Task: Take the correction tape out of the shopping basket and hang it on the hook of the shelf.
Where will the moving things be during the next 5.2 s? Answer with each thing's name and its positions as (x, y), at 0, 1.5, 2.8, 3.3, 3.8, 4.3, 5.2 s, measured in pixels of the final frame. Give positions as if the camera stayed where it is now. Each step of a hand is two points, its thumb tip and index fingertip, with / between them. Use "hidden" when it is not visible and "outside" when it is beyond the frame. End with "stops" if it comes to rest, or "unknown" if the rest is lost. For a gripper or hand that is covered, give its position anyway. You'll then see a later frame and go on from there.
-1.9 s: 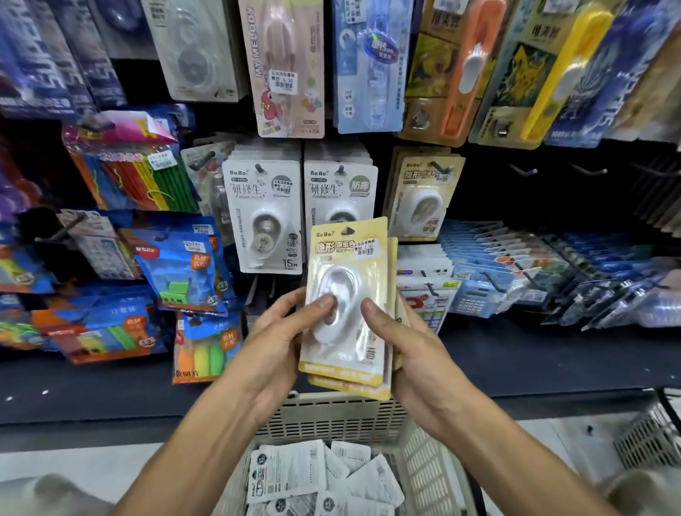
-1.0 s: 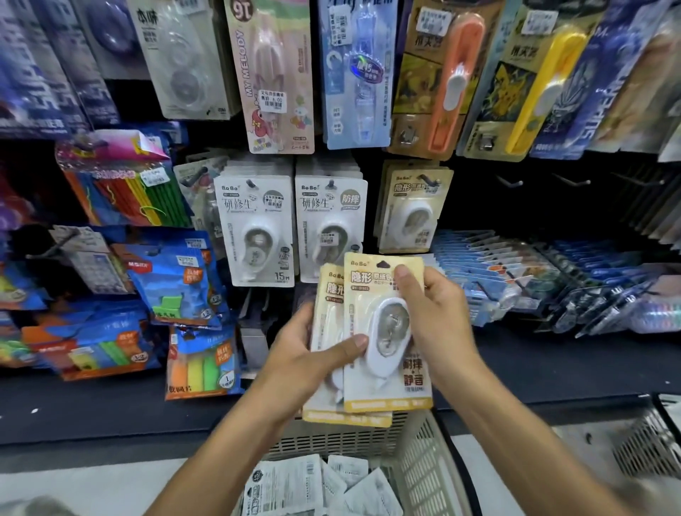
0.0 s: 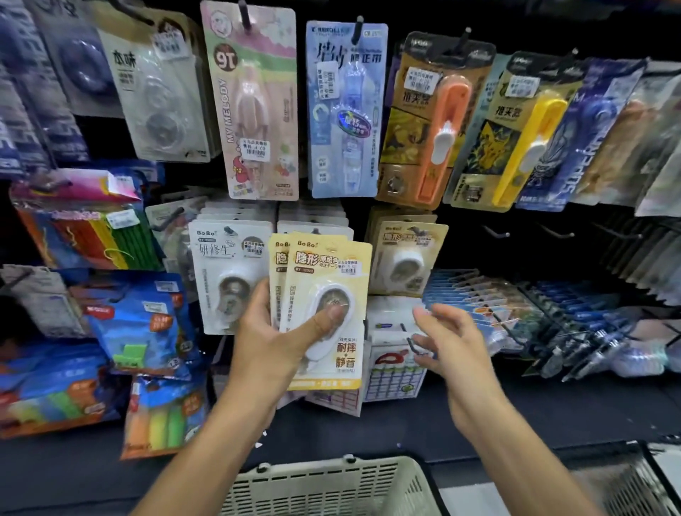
yellow correction tape pack: (328, 312) (410, 257) hidden hidden hidden hidden hidden
yellow correction tape pack: (281, 298) (346, 309) (407, 268) stops
left hand: (347, 313)/(313, 281) (345, 306)/(339, 284) outside outside outside outside outside
right hand: (408, 308)/(419, 307) (367, 332)/(364, 315) outside outside outside outside outside

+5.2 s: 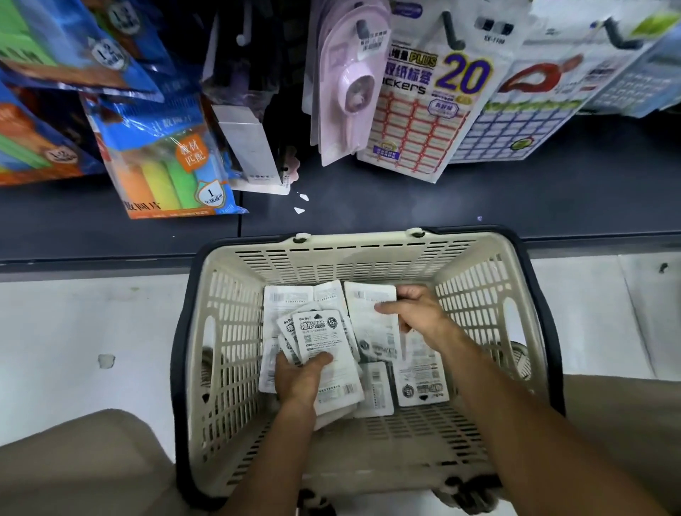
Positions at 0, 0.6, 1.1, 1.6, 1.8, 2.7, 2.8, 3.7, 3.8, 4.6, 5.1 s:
yellow correction tape pack: (375, 320) (363, 363) (413, 310) hidden hidden hidden hidden hidden hidden hidden hidden
yellow correction tape pack: (328, 360) (320, 362) (357, 339) (658, 213) hidden hidden hidden hidden hidden hidden hidden
left hand: (332, 357)/(309, 346) (341, 350)/(342, 337) (369, 316)/(365, 299) unknown
right hand: (377, 311)/(378, 302) (360, 333)/(355, 325) (447, 254)/(425, 256) unknown

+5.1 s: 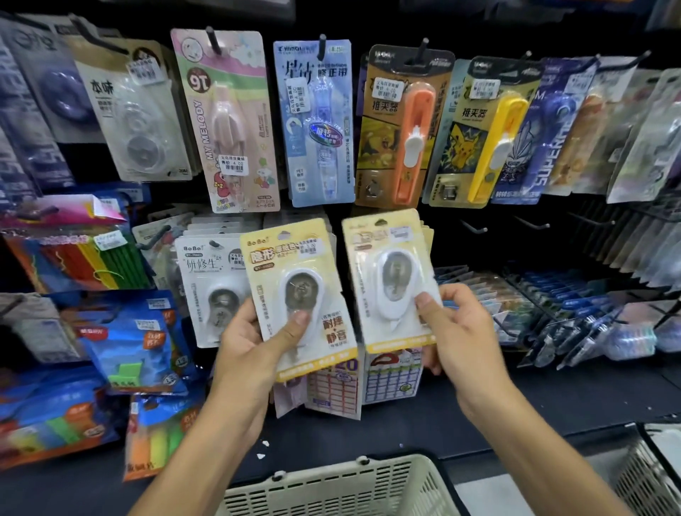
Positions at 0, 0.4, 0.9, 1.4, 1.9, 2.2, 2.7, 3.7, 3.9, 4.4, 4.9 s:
yellow correction tape pack: (392, 280) (422, 290) (396, 262) hidden hidden hidden hidden hidden hidden hidden hidden
yellow correction tape pack: (300, 298) (292, 295) (329, 299) (420, 297) (410, 286) (390, 263) (381, 249) stops
left hand: (306, 320)/(294, 289) (301, 318)/(289, 288) (334, 314)/(327, 291) (305, 325)/(294, 269) (309, 336)/(298, 271) (310, 338)/(301, 274) (299, 335)/(296, 289) outside outside outside outside
right hand: (426, 294)/(425, 302) (448, 297)/(447, 292) (361, 340)/(367, 309) (441, 314)/(432, 310) (433, 308)/(431, 317) (405, 283)/(409, 291) (392, 338)/(407, 323) outside outside outside outside

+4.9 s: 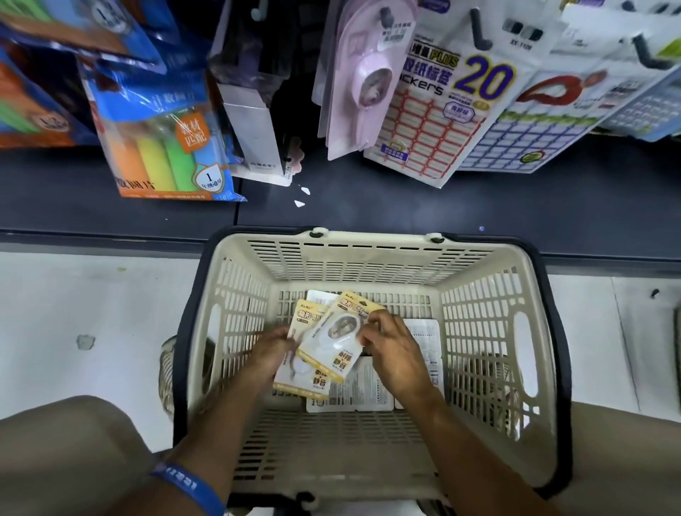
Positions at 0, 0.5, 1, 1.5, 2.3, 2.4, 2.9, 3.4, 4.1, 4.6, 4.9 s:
yellow correction tape pack: (424, 356) (424, 356) (424, 356) (424, 356) (435, 343) (438, 360) (666, 338) hidden hidden hidden hidden
yellow correction tape pack: (353, 388) (353, 388) (387, 316) (326, 342) (344, 349) (355, 352) (528, 366) hidden hidden hidden hidden
yellow correction tape pack: (340, 335) (322, 339) (321, 339) (300, 343) (306, 341) (317, 343) (416, 335) hidden hidden hidden hidden
yellow correction tape pack: (302, 356) (302, 357) (313, 382) (317, 395) (326, 402) (341, 404) (469, 414) hidden hidden hidden hidden
left hand: (295, 340)/(305, 337) (333, 347)/(303, 330) (333, 344)/(318, 338) (335, 324)/(311, 320) (343, 354)/(316, 333) (354, 356)/(321, 336) (506, 344)/(429, 292) unknown
right hand: (373, 347)/(362, 338) (360, 372)/(362, 346) (395, 338)/(403, 328) (328, 363)/(321, 332) (420, 355)/(435, 331) (440, 345)/(439, 338) (635, 276)/(642, 282) unknown

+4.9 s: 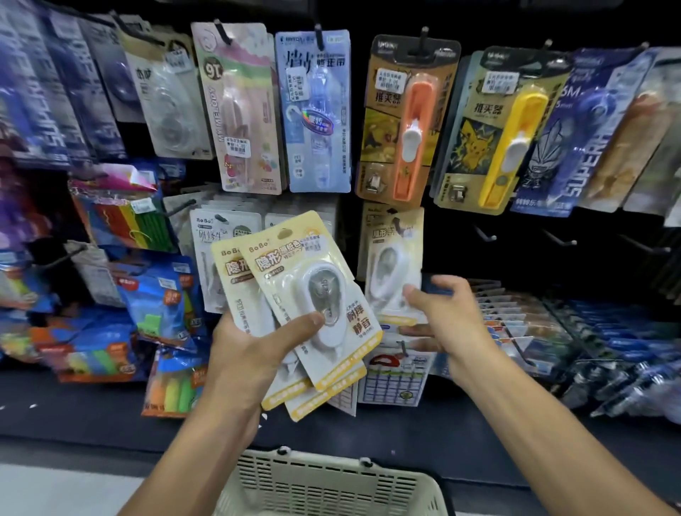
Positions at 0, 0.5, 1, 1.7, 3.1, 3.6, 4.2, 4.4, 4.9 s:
yellow correction tape pack: (314, 300) (394, 279) (393, 273) hidden hidden hidden hidden hidden hidden
yellow correction tape pack: (250, 309) (293, 315) (304, 316) (400, 285) hidden hidden hidden hidden hidden
yellow correction tape pack: (322, 388) (321, 396) (325, 406) (304, 335) (402, 280) hidden hidden hidden hidden
yellow correction tape pack: hidden (334, 277) (347, 285) (294, 254) (282, 276) (369, 301) (397, 286) (396, 277) (398, 288)
left hand: (319, 325)/(296, 286) (316, 326)/(299, 292) (338, 335)/(313, 296) (311, 313)/(304, 294) (290, 302)/(287, 269) (318, 326)/(330, 255) (331, 320)/(324, 260) (333, 323)/(325, 262) (329, 324)/(315, 261)
right hand: (402, 286)/(422, 281) (399, 288)/(399, 289) (398, 302)/(424, 278) (429, 299)/(428, 311) (422, 316)/(437, 311) (392, 321)/(395, 310) (413, 303)/(411, 315) (414, 299)/(408, 312) (418, 309)/(404, 315)

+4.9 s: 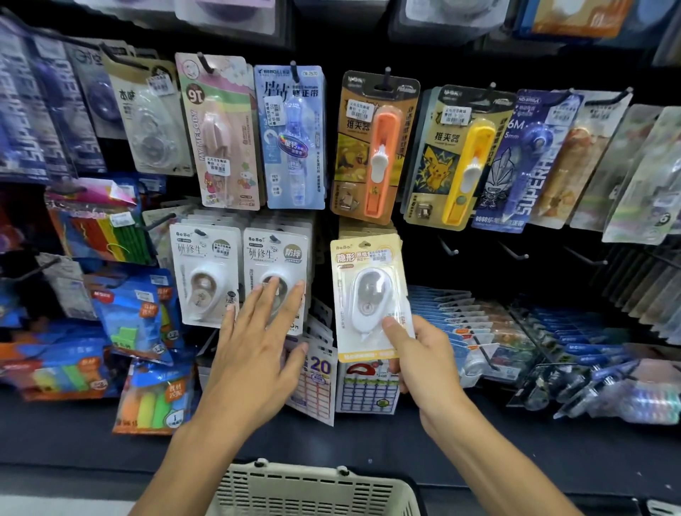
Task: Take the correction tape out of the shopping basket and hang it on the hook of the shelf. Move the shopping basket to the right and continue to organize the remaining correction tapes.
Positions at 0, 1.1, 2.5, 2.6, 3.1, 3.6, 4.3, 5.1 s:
beige shopping basket with black rim: (314, 495) (314, 495) outside outside outside outside hidden hidden
yellow correction tape pack: (370, 298) (362, 286) (352, 276) stops
left hand: (304, 333)/(290, 273) (269, 341)/(252, 280) (237, 414)/(238, 355) (228, 420)/(228, 361) (198, 452)/(205, 390) outside/(364, 468) outside outside/(420, 514)
right hand: (387, 318)/(375, 323) (364, 239)/(345, 248) outside outside outside outside outside outside

